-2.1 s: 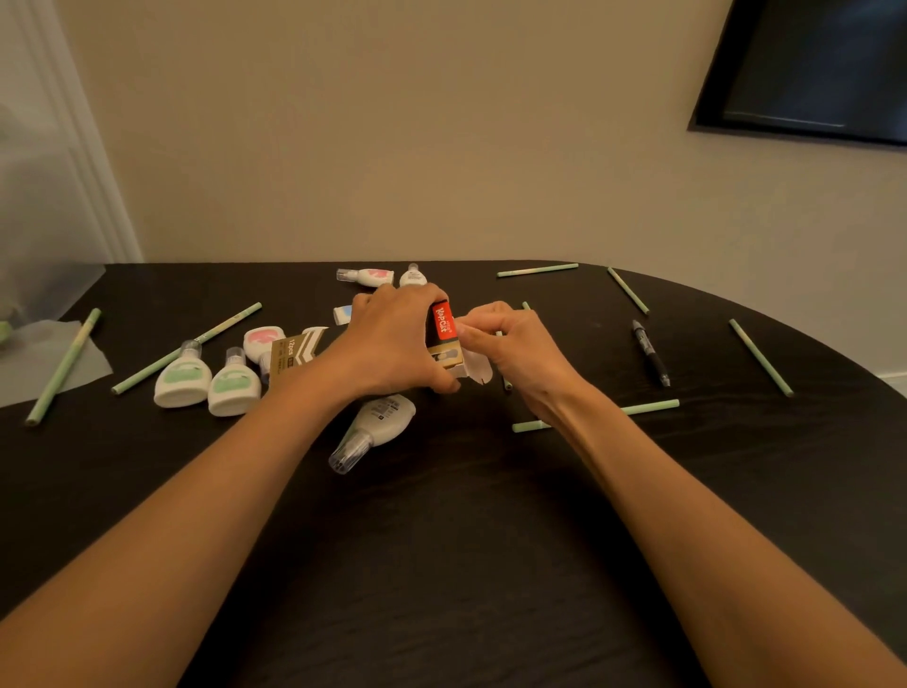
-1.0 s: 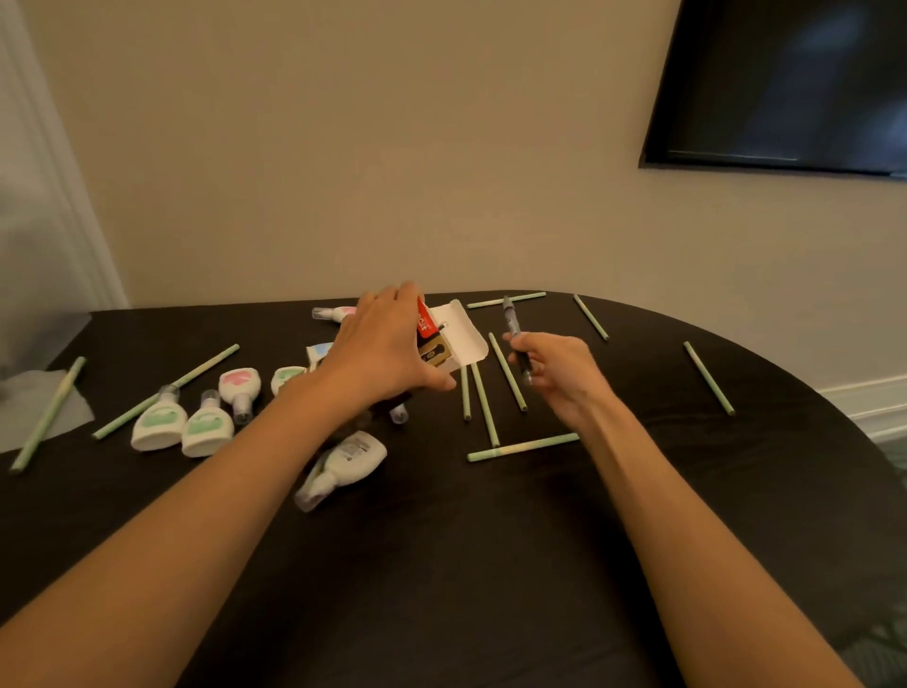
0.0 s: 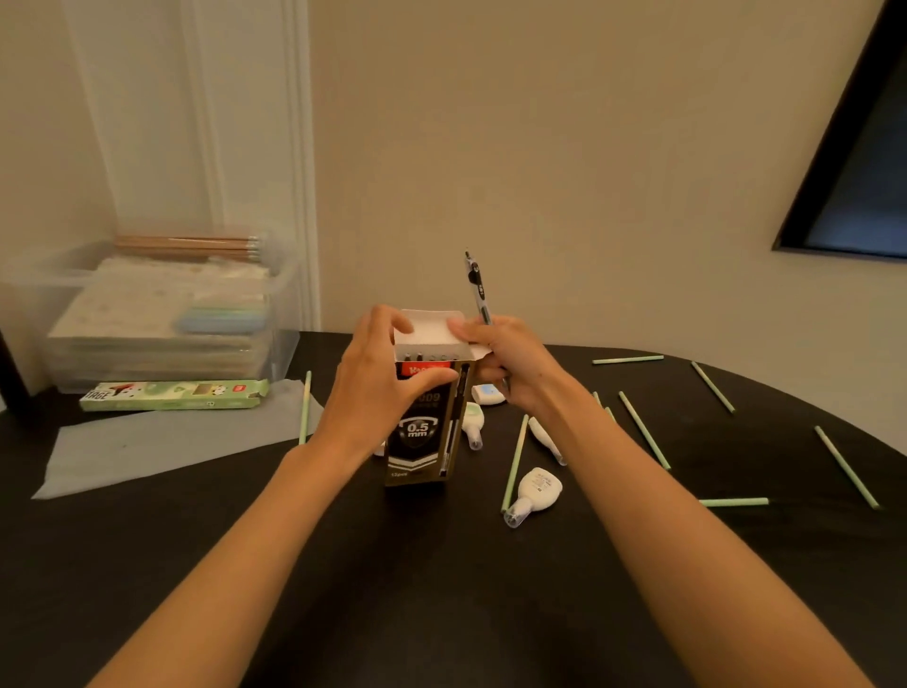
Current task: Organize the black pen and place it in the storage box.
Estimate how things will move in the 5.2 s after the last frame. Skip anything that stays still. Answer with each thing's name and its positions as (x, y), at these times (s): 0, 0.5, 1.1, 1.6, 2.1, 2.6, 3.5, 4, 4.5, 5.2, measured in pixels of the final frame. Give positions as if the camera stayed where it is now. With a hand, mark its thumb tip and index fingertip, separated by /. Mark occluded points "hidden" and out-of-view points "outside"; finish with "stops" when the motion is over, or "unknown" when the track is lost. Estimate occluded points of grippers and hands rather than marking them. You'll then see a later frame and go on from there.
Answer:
black and gold pen box: (425, 414) (428, 420) (418, 415) (417, 397) (395, 362) (404, 348) (431, 398) (442, 412) (448, 414) (434, 420)
black pen: (485, 315) (517, 303) (495, 334) (464, 302) (470, 278) (461, 229) (435, 291) hidden hidden hidden
left hand: (451, 371)/(408, 331) (447, 377)/(423, 347) (429, 363)/(407, 313) (444, 407)/(394, 282) (420, 401)/(395, 330) (437, 388)/(407, 302) (464, 395)/(439, 332) (473, 402)/(458, 342) (475, 404)/(465, 346) (429, 412)/(449, 361)
right hand: (449, 325)/(453, 336) (507, 285)/(498, 307) (457, 323)/(456, 348) (430, 318)/(433, 319) (450, 265)/(447, 286) (435, 229)/(428, 259) (433, 267)/(433, 266) (442, 288)/(439, 293) (443, 315)/(449, 321) (485, 338)/(467, 333)

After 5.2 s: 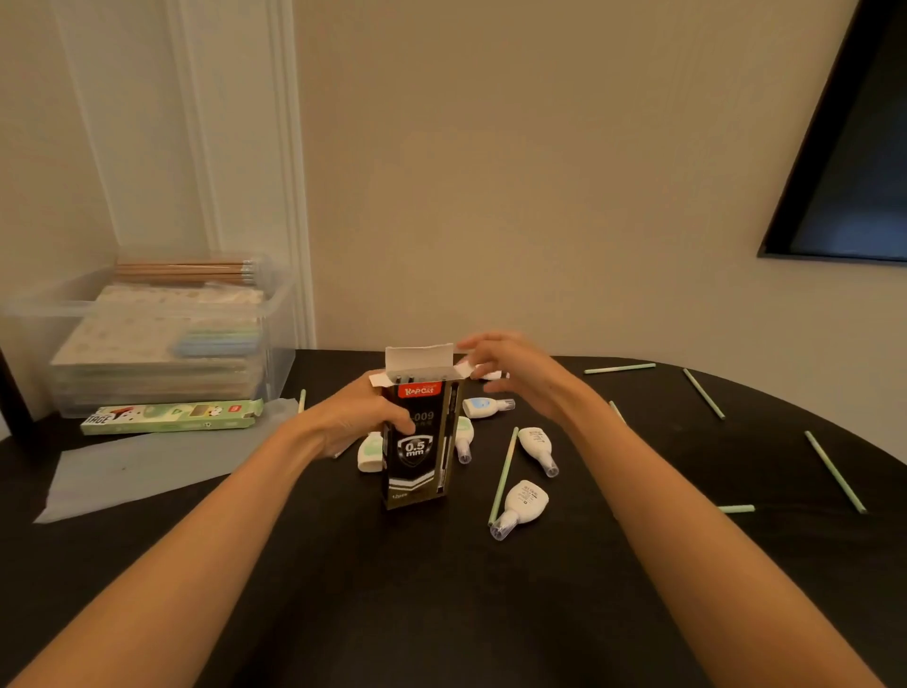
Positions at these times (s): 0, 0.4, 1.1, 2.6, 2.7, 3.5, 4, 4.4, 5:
black and gold pen box: (419, 438) (416, 436) (415, 435) (409, 367) (402, 330) (200, 274) (143, 311) (143, 312) (129, 327)
left hand: (415, 430)/(432, 381) (425, 402)/(419, 368) (417, 396)/(381, 350) (376, 346)/(366, 340) (359, 326)/(355, 331) (133, 244)/(153, 254) (86, 261)/(96, 278) (120, 263)/(123, 278) (204, 307)/(187, 301)
right hand: (468, 357)/(451, 352) (458, 371)/(438, 379) (437, 354)/(431, 358) (445, 315)/(454, 317) (453, 301)/(456, 301) (227, 242)/(239, 242) (175, 296)/(186, 279) (184, 297)/(186, 279) (220, 340)/(235, 342)

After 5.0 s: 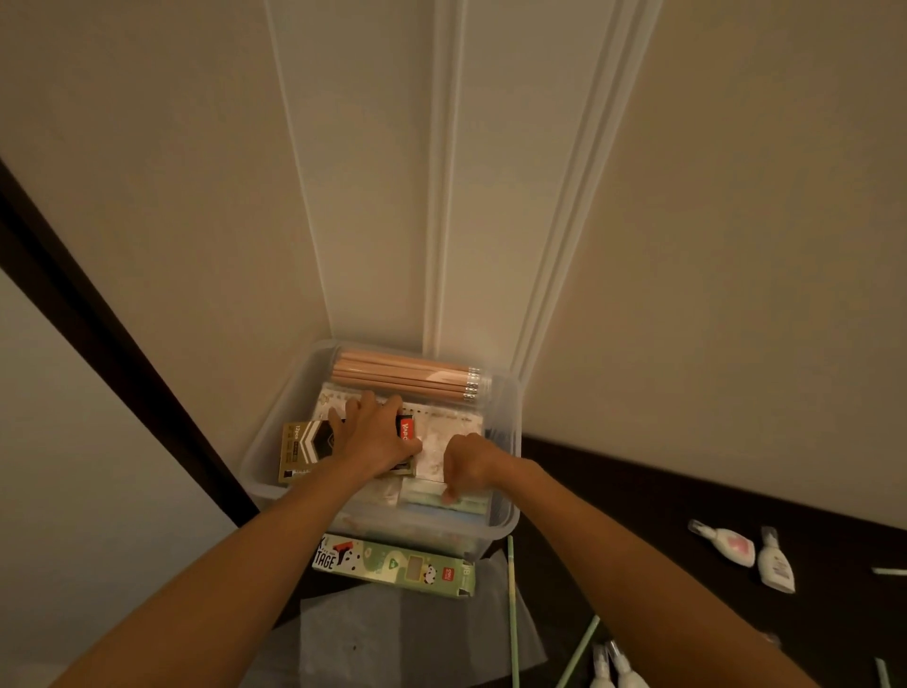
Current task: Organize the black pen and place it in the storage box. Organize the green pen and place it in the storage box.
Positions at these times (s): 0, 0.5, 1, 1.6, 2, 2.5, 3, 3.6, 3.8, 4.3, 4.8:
green pencil box: (394, 566) (394, 566) (394, 566) (394, 566) (389, 561) (450, 620) outside outside outside outside (428, 650)
left hand: (422, 439)/(402, 418) (420, 456)/(412, 441) (394, 442)/(388, 462) (515, 567)/(516, 556) (446, 578)/(466, 528) (500, 634)/(518, 619) outside outside outside outside (514, 615)/(484, 591)
right hand: (440, 496)/(449, 479) (463, 490)/(461, 476) (454, 484)/(451, 478) (576, 546)/(564, 517) (530, 583)/(518, 558) (544, 654)/(536, 631) outside outside outside outside (590, 624)/(613, 600)

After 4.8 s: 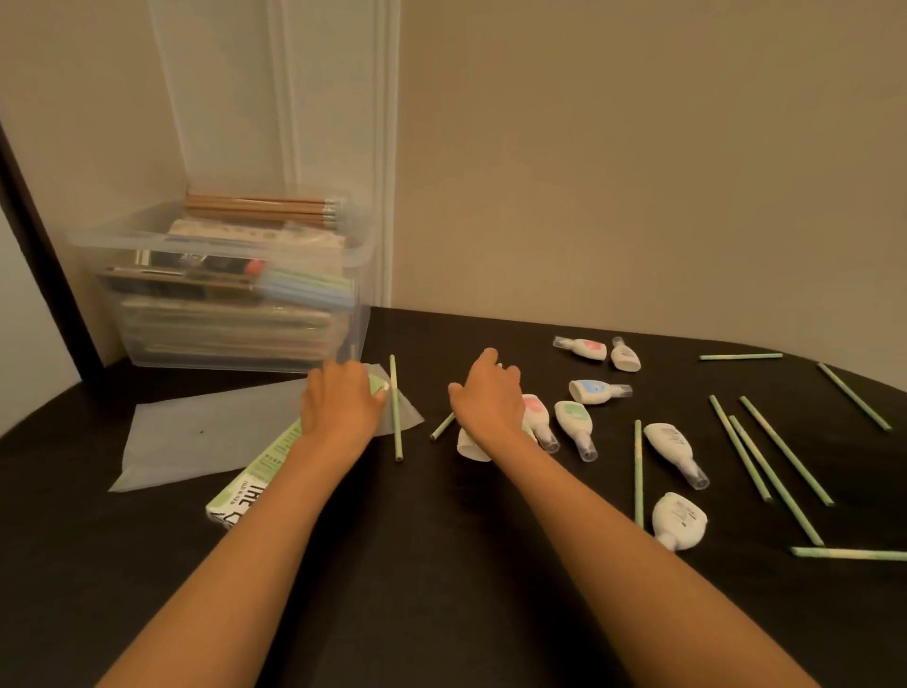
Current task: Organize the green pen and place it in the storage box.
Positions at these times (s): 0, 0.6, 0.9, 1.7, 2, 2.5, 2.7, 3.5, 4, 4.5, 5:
green pencil box: (295, 448) (296, 441) (292, 439) (291, 434) (348, 425) (449, 457) (461, 461) (444, 478) (434, 480) (484, 482) (581, 493)
green pencil: (395, 407) (395, 407) (395, 407) (423, 387) (542, 366) (627, 403) (636, 407) (572, 436) hidden hidden hidden
green pencil: (456, 413) (468, 406) (455, 405) (428, 387) (551, 367) (635, 407) (643, 412) (578, 441) hidden hidden hidden
green pencil: (638, 475) (638, 475) (638, 475) (638, 475) (638, 475) (638, 475) (638, 475) (638, 475) (638, 475) (642, 480) (825, 491)
left hand: (383, 384)/(353, 378) (387, 388)/(360, 377) (382, 384)/(353, 374) (380, 374)/(346, 368) (461, 409)/(441, 375) (553, 444)/(538, 387) (567, 444)/(544, 385) (553, 454)/(528, 389) (541, 450)/(517, 386) (590, 467)/(574, 401) (687, 475)/(669, 411)
right hand: (457, 381)/(478, 363) (455, 390)/(476, 363) (438, 397)/(452, 379) (418, 377)/(421, 386) (538, 357)/(533, 363) (610, 396)/(595, 395) (606, 404)/(597, 401) (580, 415)/(554, 412) (625, 414)/(603, 429) (617, 444)/(647, 457) (815, 458)/(796, 459)

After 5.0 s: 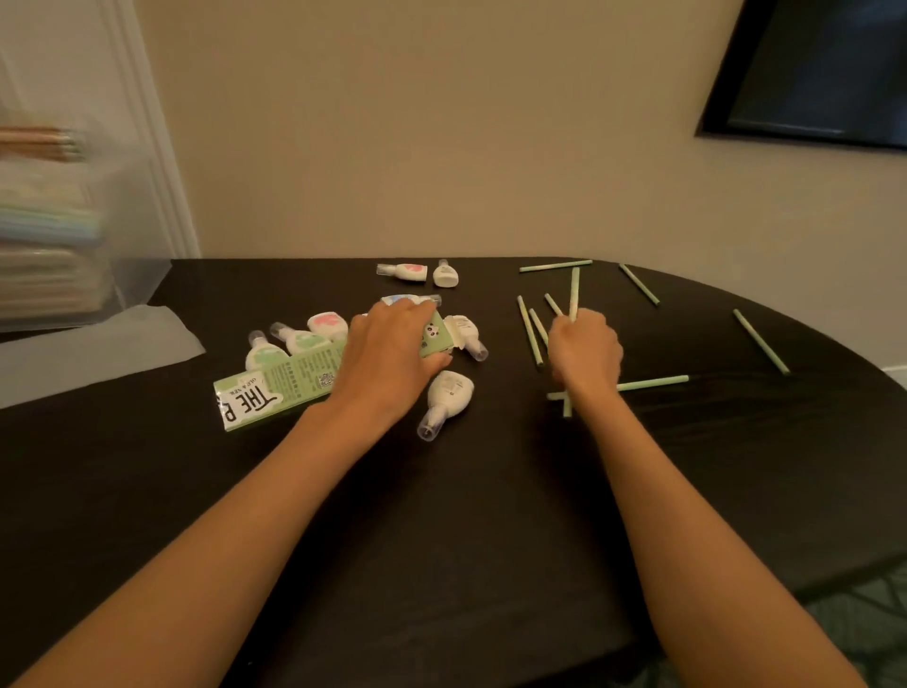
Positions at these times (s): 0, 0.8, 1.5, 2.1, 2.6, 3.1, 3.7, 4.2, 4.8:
green pencil box: (332, 370) (365, 377) (290, 371) (305, 373) (315, 383) (327, 376) (369, 360) (363, 362) (380, 364)
green pencil: (571, 340) (598, 371) (479, 303) (452, 306) (433, 327) hidden hidden hidden hidden
green pencil: (619, 387) (616, 411) (491, 308) (467, 306) (436, 331) hidden hidden hidden hidden
green pencil: (530, 331) (530, 331) (530, 331) (530, 331) (530, 331) (530, 331) (519, 326) (553, 283) (497, 313)
green pencil: (547, 340) (547, 340) (547, 340) (547, 340) (547, 340) (547, 340) (544, 350) (542, 299) (540, 293)
left hand: (451, 344)/(435, 291) (482, 345)/(463, 299) (407, 340)/(395, 300) (421, 354)/(407, 302) (432, 351)/(410, 297) (440, 336)/(418, 297) (477, 334)/(457, 299) (465, 337)/(446, 308) (492, 341)/(469, 319)
right hand: (569, 317)/(564, 325) (570, 387)/(584, 390) (485, 283)/(471, 298) (420, 309)/(407, 316) (444, 318)/(429, 318) (479, 298)/(450, 309) (518, 346)/(540, 344) (521, 291)/(519, 298) (504, 288)/(480, 305)

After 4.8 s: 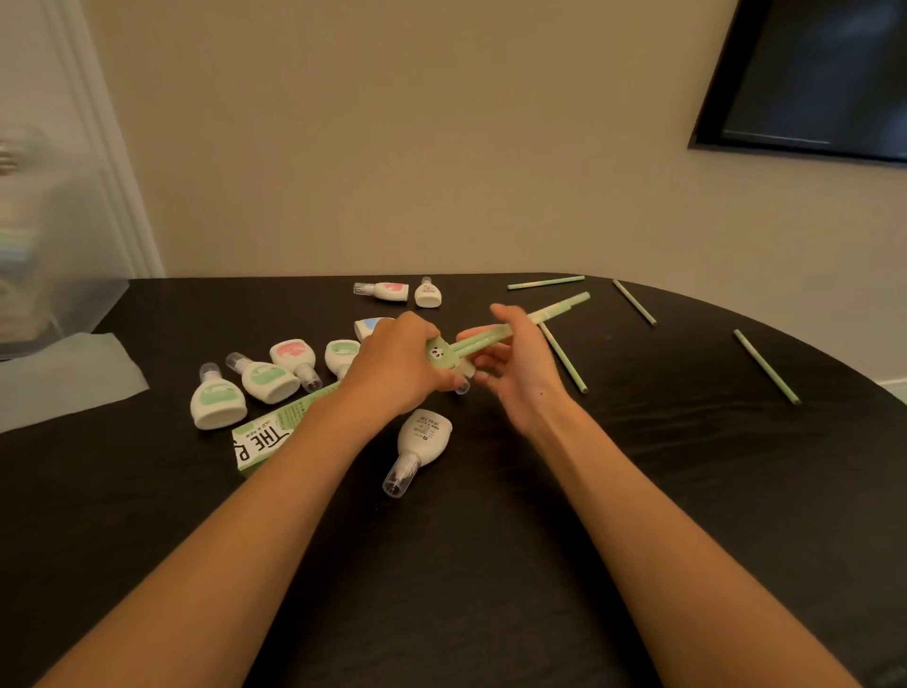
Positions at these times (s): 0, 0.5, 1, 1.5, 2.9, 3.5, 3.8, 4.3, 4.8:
green pencil box: (343, 401) (339, 404) (342, 403) (358, 408) (547, 373) (493, 377) (423, 376) (331, 388) (331, 408)
green pencil: (522, 321) (490, 330) hidden hidden hidden hidden hidden hidden hidden
green pencil: (563, 356) (563, 356) (563, 356) (564, 352) (705, 363) (624, 361) (589, 327) (525, 328) (494, 322)
green pencil: (767, 366) (767, 366) (767, 366) (767, 366) (731, 348) (647, 373) (598, 346) (512, 338) (505, 329)
left hand: (469, 374)/(444, 348) (464, 364)/(435, 328) (459, 357)/(433, 326) (473, 369)/(444, 331) (642, 357)/(618, 331) (596, 351)/(570, 327) (535, 347)/(510, 313) (457, 388)/(446, 332) (447, 410)/(437, 370)
right hand: (483, 314)/(455, 334) (516, 308)/(504, 310) (472, 340)/(443, 326) (541, 327)/(550, 319) (716, 366)/(727, 355) (623, 368)/(631, 384) (575, 341)/(579, 353) (502, 327)/(492, 337) (458, 329)/(468, 339)

